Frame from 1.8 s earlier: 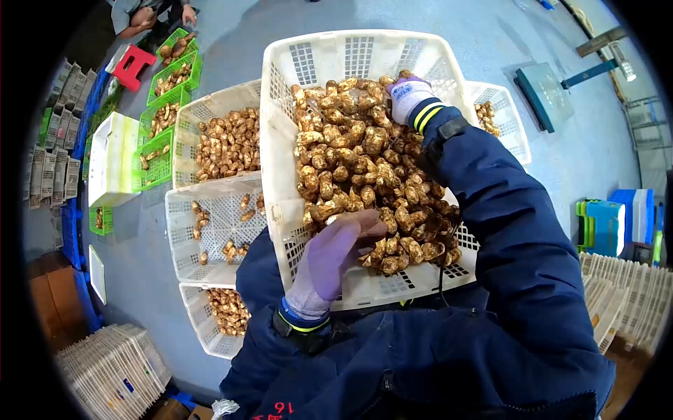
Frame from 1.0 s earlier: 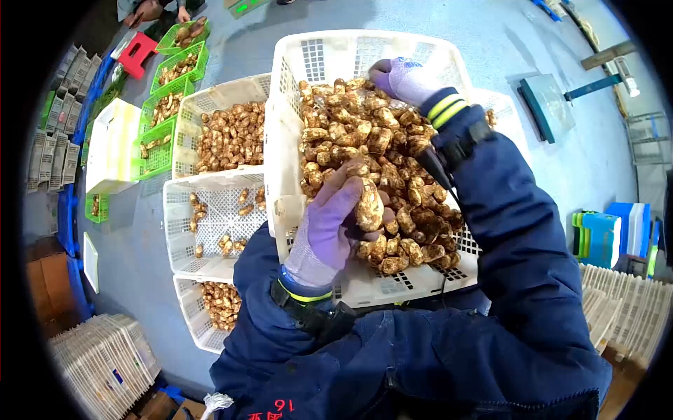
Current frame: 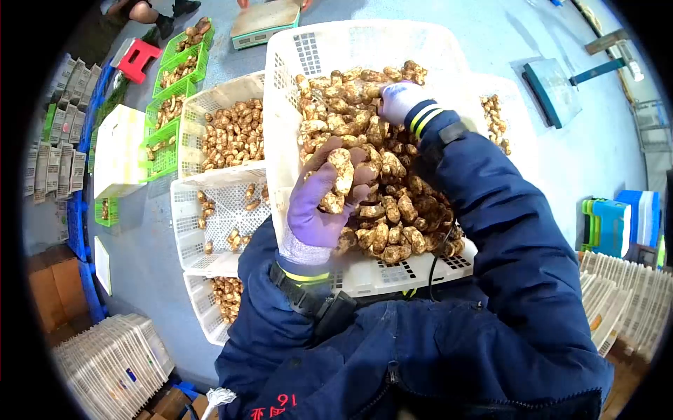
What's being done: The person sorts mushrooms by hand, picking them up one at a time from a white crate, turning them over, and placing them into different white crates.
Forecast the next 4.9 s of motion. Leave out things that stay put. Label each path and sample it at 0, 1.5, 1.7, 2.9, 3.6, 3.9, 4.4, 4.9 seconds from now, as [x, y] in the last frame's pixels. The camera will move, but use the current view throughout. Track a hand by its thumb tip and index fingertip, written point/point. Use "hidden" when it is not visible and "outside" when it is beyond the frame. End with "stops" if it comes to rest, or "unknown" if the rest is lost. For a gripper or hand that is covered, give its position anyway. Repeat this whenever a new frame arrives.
wide-capped brown mushroom: hidden hidden hidden hidden [344, 85] [354, 145] [369, 156] [413, 126]
left hand: [325, 171]/[335, 144] [273, 155]/[316, 131] [293, 153]/[324, 135] [345, 169]/[367, 162] [340, 160]/[356, 152] [340, 163]/[370, 188] [369, 176]/[362, 183] [394, 209]/[385, 223]
right hand: [384, 105]/[389, 98] [347, 197]/[342, 164] [329, 193]/[333, 156] [371, 80]/[371, 71] [356, 87]/[343, 77] [366, 171]/[354, 149] [380, 154]/[371, 153] [425, 121]/[412, 117]

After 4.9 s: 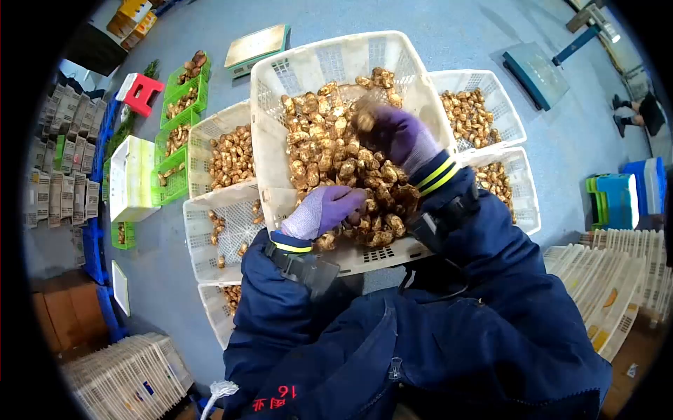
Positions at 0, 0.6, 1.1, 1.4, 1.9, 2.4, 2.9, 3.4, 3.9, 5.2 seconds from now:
left hand: [362, 192]/[360, 209] [368, 201]/[357, 218] [366, 199]/[363, 212] [359, 185]/[355, 195] [353, 181]/[357, 192] [359, 193]/[360, 195] [362, 194]/[361, 198] [366, 203]/[363, 209] [364, 198]/[362, 204] [298, 164]/[301, 146]
right hand: [373, 112]/[363, 111] [345, 140]/[323, 130] [338, 124]/[323, 109] [318, 136]/[321, 128] [340, 130]/[327, 124] [356, 95]/[347, 84] [312, 140]/[316, 130] [329, 166]/[315, 161] [334, 118]/[331, 106] [306, 124]/[301, 124]

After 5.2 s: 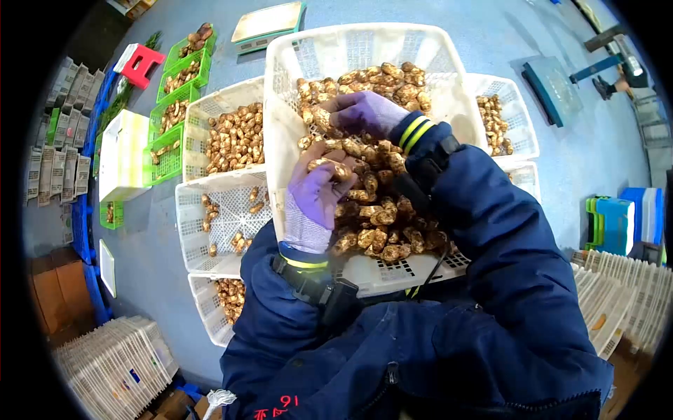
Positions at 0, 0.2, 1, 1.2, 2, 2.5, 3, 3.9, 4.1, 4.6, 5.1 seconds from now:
slender brown-and-cream mushroom: [329, 168] [327, 163] [344, 164] [340, 162] [291, 193] hidden hidden hidden hidden hidden hidden
brown-and-cream mushroom: [324, 119] [358, 126] [386, 136] [385, 149] hidden hidden hidden hidden hidden hidden hidden
brown-and-cream mushroom: hidden hidden hidden hidden hidden hidden hidden [381, 101] [413, 91] [414, 105] [415, 120]
left hand: [323, 169]/[325, 145] [322, 158]/[321, 139] [327, 158]/[340, 130] [334, 162]/[332, 134] [291, 160]/[294, 142] [429, 164]/[456, 156] [375, 100]/[393, 87] [387, 109]/[384, 96] [425, 92]/[421, 81] [426, 108]/[432, 95] [418, 121]/[412, 128]
right hand: [330, 118]/[323, 116] [372, 117]/[342, 111] [388, 142]/[365, 126] [390, 146]/[367, 133] [482, 146]/[473, 130] [519, 158]/[513, 144] [496, 113]/[488, 105] [480, 115]/[474, 108] [482, 116]/[475, 108] [477, 116]/[470, 110] [486, 115]/[478, 106]

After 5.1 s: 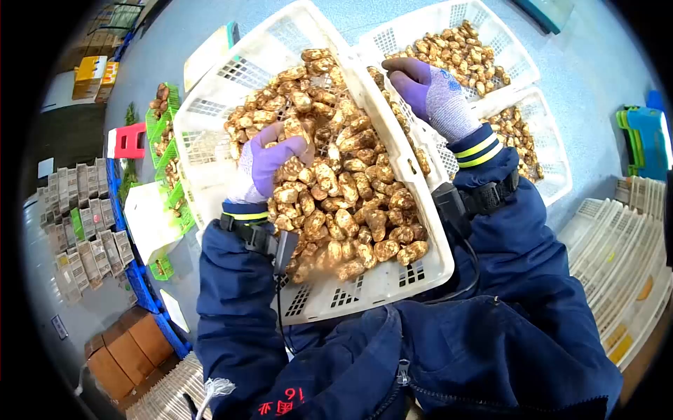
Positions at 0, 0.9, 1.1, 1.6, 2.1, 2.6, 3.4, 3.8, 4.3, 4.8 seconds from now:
brown-and-cream mushroom: [298, 138] [385, 62] [452, 31] hidden hidden hidden hidden hidden hidden hidden
brown-and-cream mushroom: hidden hidden hidden hidden hidden hidden [322, 106] [264, 156] hidden hidden
left hand: [296, 140]/[303, 145] [266, 105]/[273, 63] [276, 154]/[284, 133] [266, 135]/[269, 126] [328, 94]/[332, 77] [321, 105]/[307, 97] [327, 112]/[319, 94] [227, 139]/[281, 136] [254, 186]/[255, 163] [338, 158]/[340, 134]
right hand: [394, 75]/[388, 64] [376, 101]/[351, 78] [444, 27]/[442, 23] [432, 35]/[433, 13] [423, 46]/[421, 34] [418, 48]/[414, 36] [416, 47]/[411, 35] [401, 49]/[393, 30] [402, 51]/[396, 35] [433, 48]/[427, 33]

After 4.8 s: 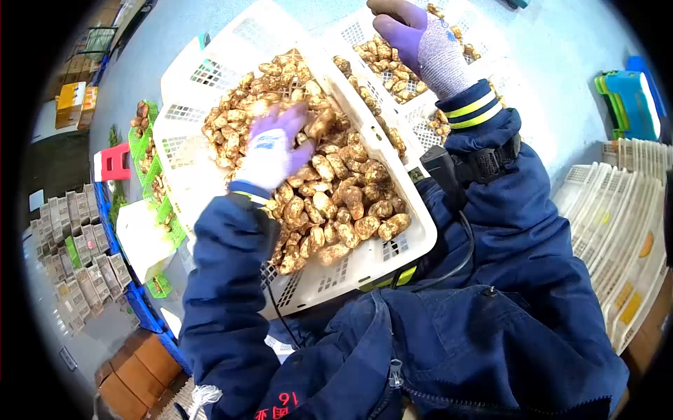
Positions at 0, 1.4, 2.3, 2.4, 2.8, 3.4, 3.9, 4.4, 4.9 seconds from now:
left hand: [310, 143]/[309, 120] [233, 153]/[234, 134] [249, 131]/[244, 110] [262, 155]/[267, 139] [290, 190]/[279, 175] [244, 144]/[246, 130] [286, 157]/[269, 149] [300, 131]/[287, 120] [288, 125]/[280, 116]
right hand: [381, 20]/[377, 9] [378, 23]/[375, 11] [369, 28]/[365, 19] [367, 26]/[360, 13] [371, 28]/[366, 15] [373, 27]/[368, 14] [376, 25]/[371, 14] [367, 27]/[364, 14] [364, 29]/[362, 21]

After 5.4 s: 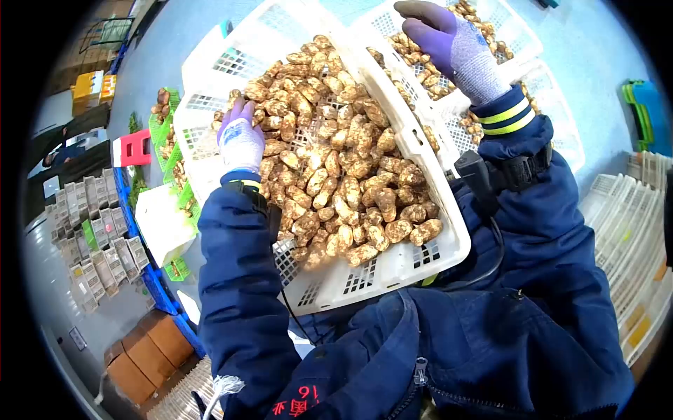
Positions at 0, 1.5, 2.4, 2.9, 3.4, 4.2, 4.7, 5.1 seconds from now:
left hand: [254, 124]/[252, 103] [319, 131]/[300, 119] [261, 221]/[269, 192] [277, 230]/[275, 199] [292, 221]/[284, 194] [324, 262]/[334, 240] [319, 255]/[327, 235] [320, 269]/[320, 240]
right hand: [410, 24]/[402, 13] [408, 21]/[397, 5] [288, 231]/[272, 170] [301, 232]/[278, 181] [299, 224]/[293, 188] [333, 253]/[328, 227] stops

